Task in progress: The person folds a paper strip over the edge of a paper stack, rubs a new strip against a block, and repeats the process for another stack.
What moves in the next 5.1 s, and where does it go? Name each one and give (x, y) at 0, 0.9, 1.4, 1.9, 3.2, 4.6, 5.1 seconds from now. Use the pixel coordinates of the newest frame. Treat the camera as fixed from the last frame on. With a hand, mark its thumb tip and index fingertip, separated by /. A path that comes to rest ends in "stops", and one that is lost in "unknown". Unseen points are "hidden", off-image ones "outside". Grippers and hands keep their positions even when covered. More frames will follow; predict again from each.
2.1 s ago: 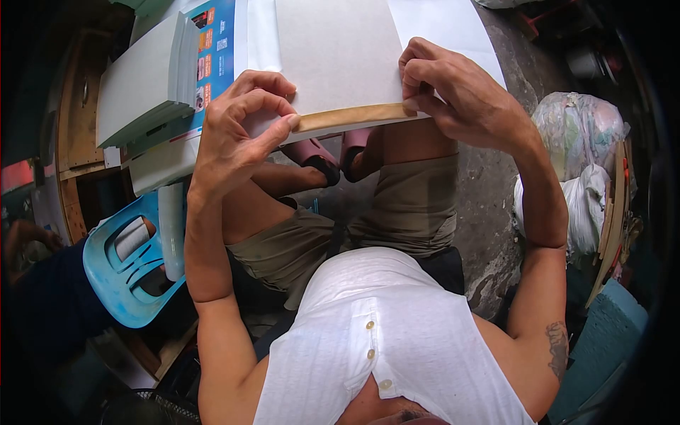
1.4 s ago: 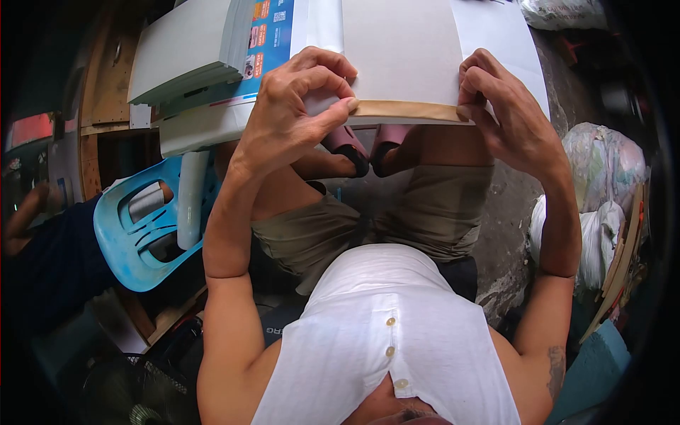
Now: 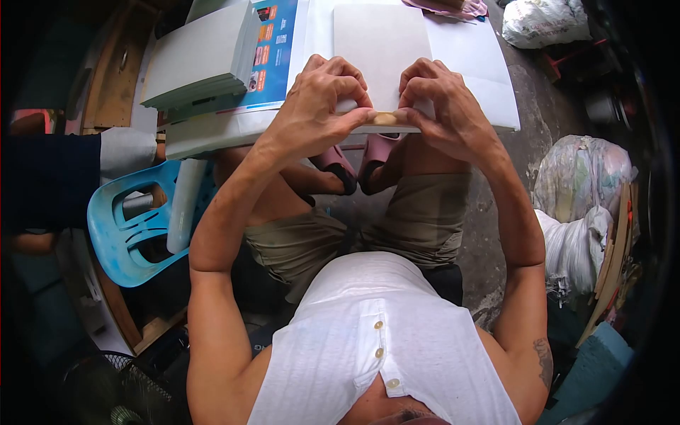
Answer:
paper pad with brown binding strip: (381, 57) (379, 63) (377, 60) (368, 60) (370, 66) (355, 75) (351, 71)
left hand: (368, 115)/(363, 109) (372, 140)/(383, 127) (387, 145)/(398, 128) (388, 146)/(395, 130) (336, 134)/(335, 126) (326, 136)/(325, 135) (386, 135)/(376, 136)
right hand: (404, 112)/(409, 110) (425, 111)/(426, 81) (431, 114)/(425, 84) (423, 108)/(416, 87) (444, 96)/(437, 79) (420, 154)/(421, 128) (377, 180)/(395, 122)

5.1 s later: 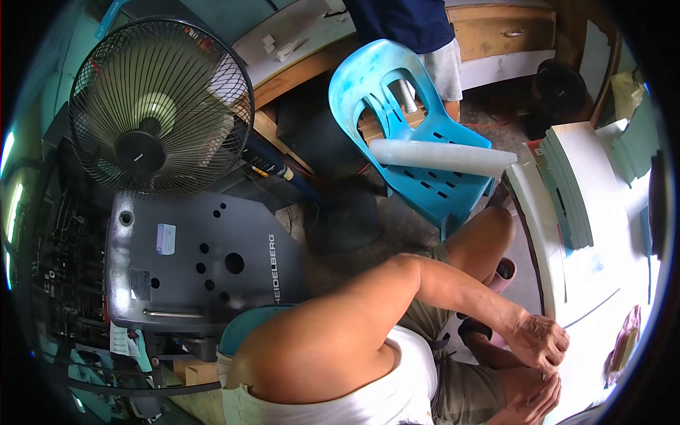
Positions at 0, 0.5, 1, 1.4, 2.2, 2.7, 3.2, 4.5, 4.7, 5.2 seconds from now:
paper pad with brown binding strip: (588, 339) (585, 342) (591, 343) (599, 330) (586, 337) (588, 337) (586, 337) (619, 150) (602, 177) (598, 177)
left hand: (546, 369)/(546, 364) (542, 330)/(555, 335) (550, 338)/(567, 332) (560, 376)/(575, 378) (535, 383)/(544, 385) (535, 377)/(542, 372) (551, 316)/(559, 320) (581, 107)/(589, 103) (555, 135)/(562, 111) (559, 144)/(562, 124)
right hand: (531, 386)/(556, 374) (539, 401)/(552, 396) (546, 395)/(559, 391) (563, 389)/(574, 382) (530, 391)/(546, 387) (534, 395)/(548, 388) (541, 394)/(550, 387) (623, 229)/(630, 208) (584, 248)/(611, 227) (589, 243)/(615, 234)

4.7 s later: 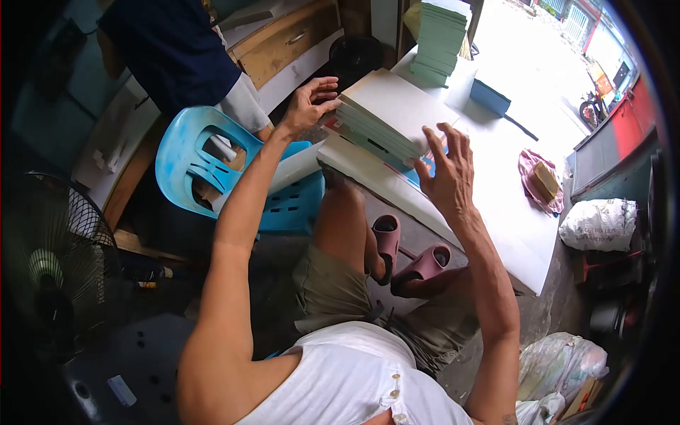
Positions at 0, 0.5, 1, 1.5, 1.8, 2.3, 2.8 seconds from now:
paper pad with brown binding strip: (395, 103) (394, 105) (401, 107) (478, 124) stops
left hand: (341, 102)/(340, 80) (349, 107)/(345, 90) (342, 105)/(338, 91) (451, 102)/(465, 76) (532, 97)/(541, 89) (502, 107)/(514, 85) (534, 128)/(539, 111)
right hand: (419, 161)/(429, 128) (421, 154)/(445, 129) (422, 156)/(445, 134) (519, 159)/(525, 159) (497, 177)/(501, 179) (485, 183)/(490, 185) (482, 184)/(486, 181)

